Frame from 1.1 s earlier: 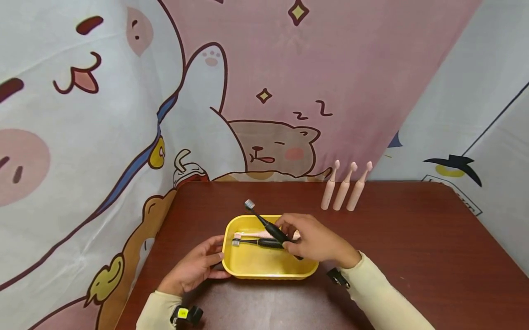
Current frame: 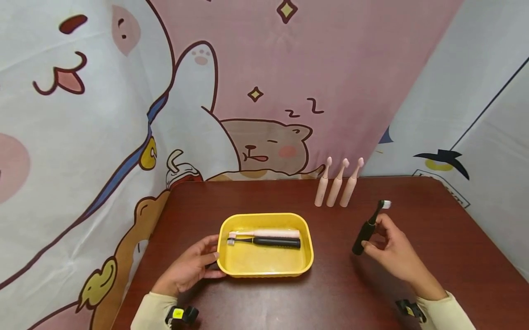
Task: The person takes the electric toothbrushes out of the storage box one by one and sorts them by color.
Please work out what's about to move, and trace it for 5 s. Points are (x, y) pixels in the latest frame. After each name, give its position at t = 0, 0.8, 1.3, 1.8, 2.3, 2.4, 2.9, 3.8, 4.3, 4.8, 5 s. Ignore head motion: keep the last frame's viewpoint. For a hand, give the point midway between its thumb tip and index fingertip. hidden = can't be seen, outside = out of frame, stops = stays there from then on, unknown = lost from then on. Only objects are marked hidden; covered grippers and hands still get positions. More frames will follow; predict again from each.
black electric toothbrush: (368, 230) (395, 235) (408, 233) stops
right hand: (370, 236) (395, 241) (409, 240) (412, 242) (411, 242) (411, 242) (419, 237) (386, 248) (321, 233) (276, 234) (275, 238)

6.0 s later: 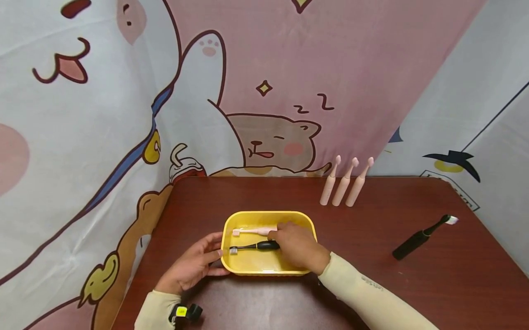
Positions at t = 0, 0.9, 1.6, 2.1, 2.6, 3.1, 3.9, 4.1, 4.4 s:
black electric toothbrush: (267, 246) (279, 237) (326, 239) (435, 242) (516, 259) (472, 242) (439, 241) stops
right hand: (282, 245) (288, 239) (332, 244) (426, 250) (507, 256) (468, 246) (441, 246) stops

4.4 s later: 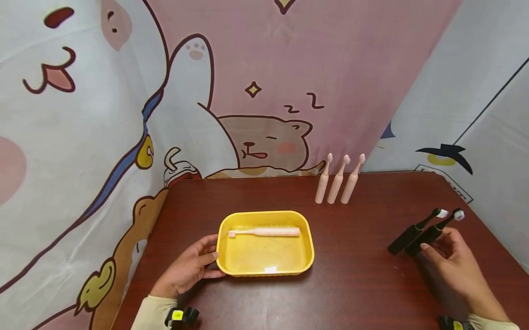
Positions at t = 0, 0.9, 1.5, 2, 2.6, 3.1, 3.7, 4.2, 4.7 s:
pink electric toothbrush: (264, 232) (264, 232) (264, 232) (264, 232) (264, 232) (264, 232) (264, 237) (263, 244) (262, 249)
right hand: (433, 240) (430, 242) (508, 230) unknown

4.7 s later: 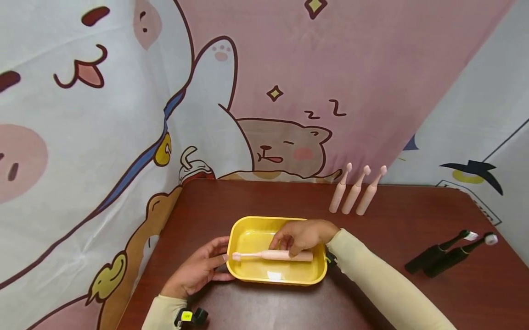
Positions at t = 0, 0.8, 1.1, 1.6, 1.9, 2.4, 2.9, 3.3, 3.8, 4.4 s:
pink electric toothbrush: (274, 255) (287, 214) (317, 196) (337, 186) (347, 184) (393, 183) (393, 187) (391, 188) (391, 192) (389, 193)
right hand: (287, 256) (297, 220) (324, 204) (344, 195) (353, 193) (393, 191) (401, 192) (400, 193) (400, 198) (399, 199)

